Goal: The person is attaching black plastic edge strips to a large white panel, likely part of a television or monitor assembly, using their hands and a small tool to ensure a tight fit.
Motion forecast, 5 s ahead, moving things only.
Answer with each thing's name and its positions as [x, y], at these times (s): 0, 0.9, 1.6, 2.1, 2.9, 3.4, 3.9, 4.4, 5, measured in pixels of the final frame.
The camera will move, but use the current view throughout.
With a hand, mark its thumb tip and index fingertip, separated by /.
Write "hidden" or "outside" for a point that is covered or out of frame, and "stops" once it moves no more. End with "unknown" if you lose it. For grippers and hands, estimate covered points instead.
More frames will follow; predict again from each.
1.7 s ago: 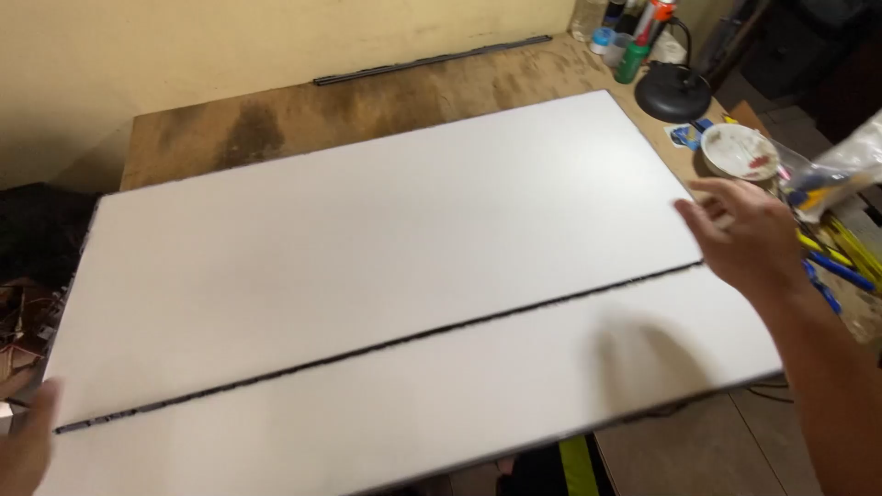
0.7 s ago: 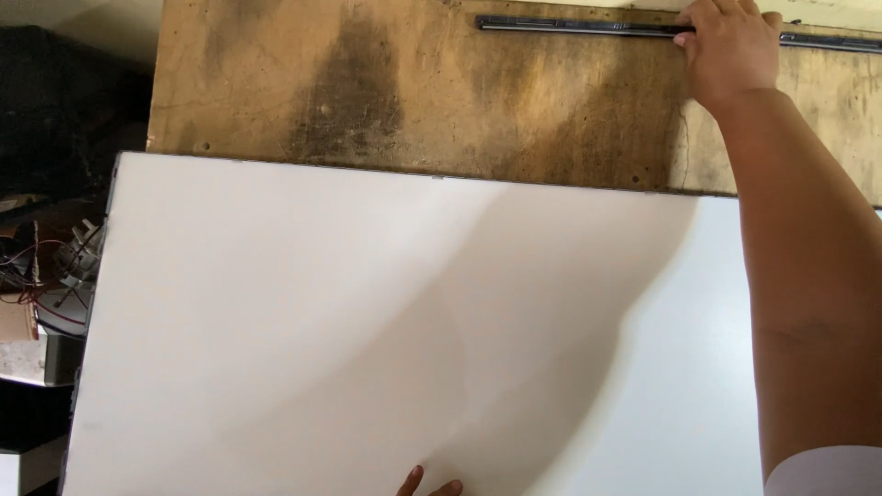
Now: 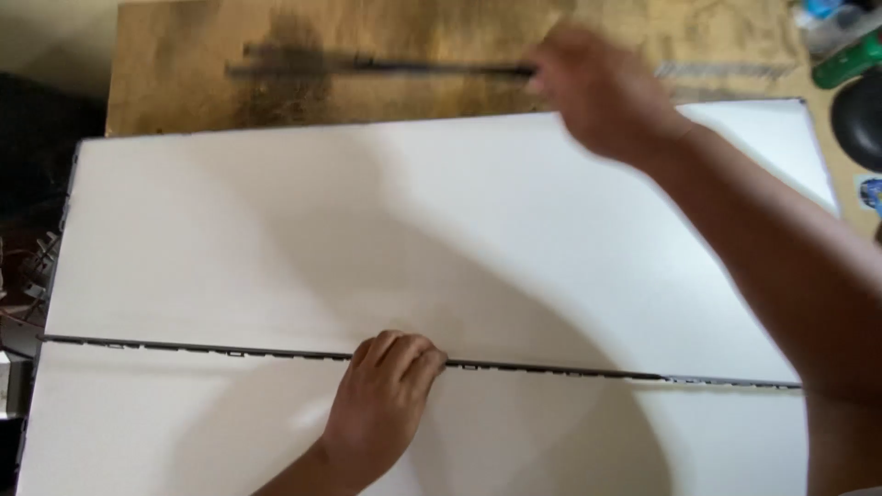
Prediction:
long black plastic edge strip: [441, 362] [522, 395] [522, 395] [522, 395] [568, 465] outside stops
short black plastic edge strip: [517, 70] [694, 380] [708, 357] [753, 394] outside outside outside outside outside
short black plastic edge strip: [517, 66] [474, 299] [485, 275] stops
left hand: [433, 359]/[439, 364] [548, 349]/[528, 317] [655, 246]/[632, 240] [710, 309]/[672, 287] [653, 399]/[648, 389] outside outside outside outside
right hand: [537, 81]/[531, 67] [666, 352]/[647, 319] [722, 373]/[692, 346] [733, 381]/[713, 368] outside outside outside outside outside

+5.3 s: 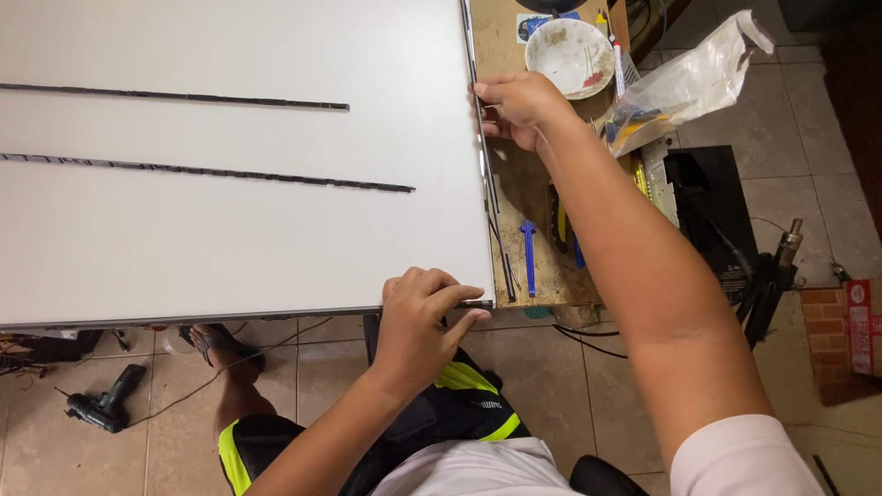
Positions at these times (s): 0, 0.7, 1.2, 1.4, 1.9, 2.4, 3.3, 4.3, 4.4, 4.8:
left hand: [488, 314]/[481, 296] [521, 310]/[499, 276] [501, 306]/[496, 298] [496, 311]/[493, 297] [493, 310]/[492, 298] [496, 311]/[493, 303] [501, 308]/[496, 300] [496, 303]/[498, 309] [494, 301]/[495, 309] [494, 265]/[493, 256]
right hand: [473, 88]/[471, 93] [483, 88]/[470, 91] [474, 96]/[472, 102] [479, 96]/[474, 102] [475, 97]/[474, 100] [478, 100]/[472, 105] [498, 196]/[501, 170] [496, 264]/[488, 248] [494, 269]/[487, 249] [489, 276]/[486, 266]

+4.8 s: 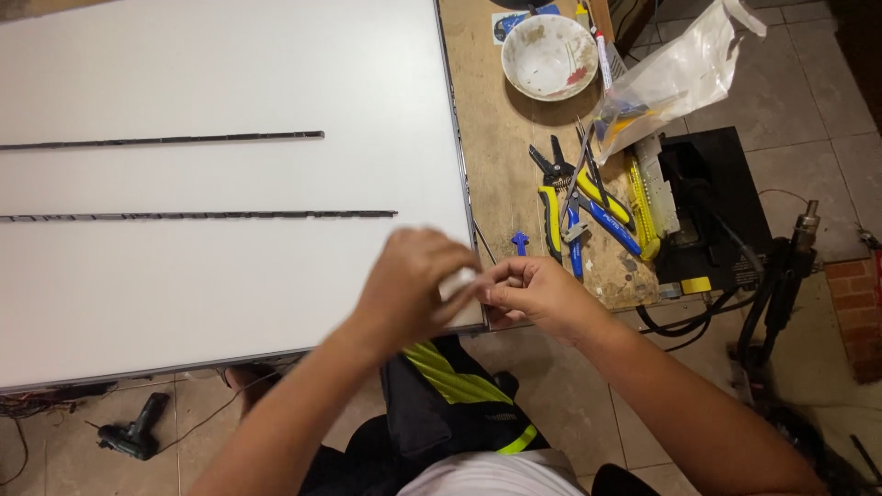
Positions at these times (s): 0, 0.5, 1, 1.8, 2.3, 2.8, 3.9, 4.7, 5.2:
short black plastic edge strip: [458, 138] [461, 141] [460, 142] [458, 142] [457, 138] [455, 134] [457, 135] [460, 140] [455, 112]
left hand: [482, 288]/[480, 279] [489, 250]/[472, 167] [494, 265]/[474, 165] [486, 267]/[464, 162] [482, 265]/[464, 163] [482, 265]/[458, 154] [486, 240]/[455, 140] [445, 131]/[447, 113] [453, 52]/[435, 14]
right hand: [481, 297]/[478, 284] [495, 296]/[485, 294] [486, 310]/[481, 299] [478, 230]/[471, 224] [470, 231]/[468, 221] [461, 182]/[459, 181] [476, 145]/[465, 146] [456, 101]/[457, 101] [452, 91]/[455, 91]

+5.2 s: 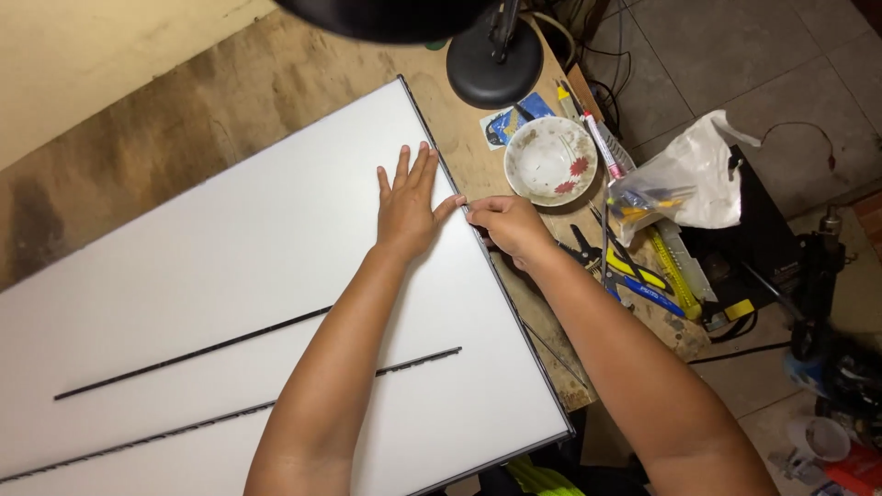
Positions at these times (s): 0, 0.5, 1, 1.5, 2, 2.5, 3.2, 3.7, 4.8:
short black plastic edge strip: [478, 234] [476, 228] [463, 208] [464, 196] stops
left hand: [464, 193]/[434, 153] [447, 165]/[433, 144] [428, 123]/[411, 121] [430, 120]/[418, 122] [441, 132]/[426, 136] [439, 134]/[427, 136] [440, 133]/[427, 136] [429, 118]/[421, 121] [436, 129]/[424, 124]
right hand: [469, 214]/[470, 206] [451, 186]/[453, 185] [443, 171]/[449, 163] [447, 178]/[458, 165] [449, 192]/[458, 181] [450, 189]/[458, 179] [451, 185]/[458, 180] [433, 156]/[440, 148] [433, 153]/[437, 137]

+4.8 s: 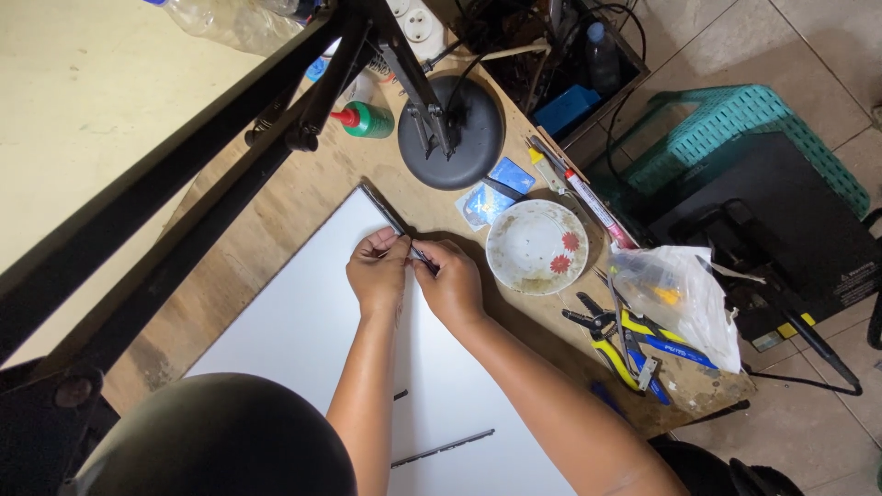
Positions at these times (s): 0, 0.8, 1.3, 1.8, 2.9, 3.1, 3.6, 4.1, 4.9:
left hand: [409, 239]/[397, 233] [383, 209]/[370, 207] [373, 210]/[366, 202] [369, 194]/[363, 184] [395, 224]/[373, 182] [399, 223]/[376, 189] [379, 200]/[373, 181] [368, 186]/[366, 175] [353, 174]/[356, 172]
right hand: [414, 263]/[413, 244] [407, 252]/[410, 238] [408, 248]/[412, 236] [403, 243]/[410, 233] [408, 251]/[416, 247] [407, 249]/[413, 247] [395, 234]/[404, 230] [396, 233]/[404, 231] [383, 222]/[394, 215]

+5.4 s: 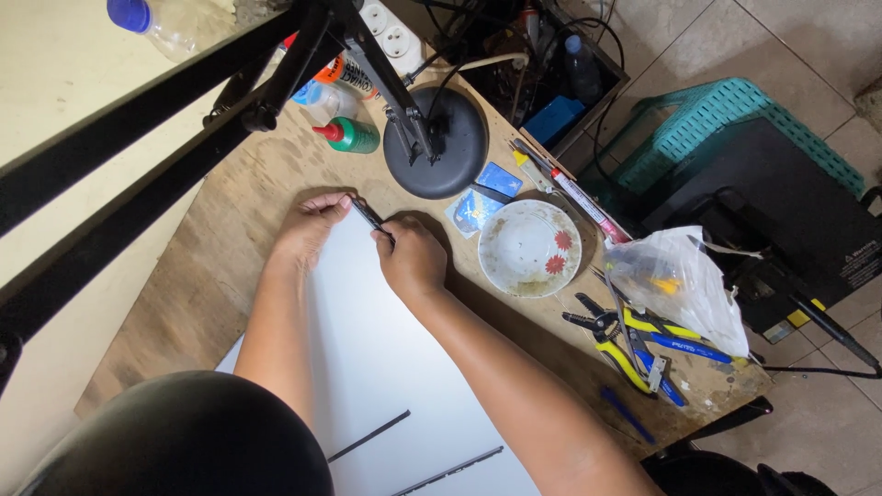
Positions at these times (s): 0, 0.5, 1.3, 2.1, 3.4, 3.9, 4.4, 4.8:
short black plastic edge strip: [446, 303] [454, 303] [492, 293] [487, 289] [492, 283] [470, 322] [470, 322] [475, 333]
left hand: [351, 194]/[351, 190] [345, 220]/[344, 208] [330, 236]/[328, 228] [323, 240]/[322, 237] [335, 248]/[334, 234] [351, 238]/[332, 246] [331, 248]/[333, 237] [330, 240]/[334, 233]
right hand: [376, 232]/[386, 227] [368, 221]/[372, 207] [352, 203]/[360, 208] [346, 203]/[348, 206] [352, 200]/[362, 204] [361, 277]/[366, 257] outside outside

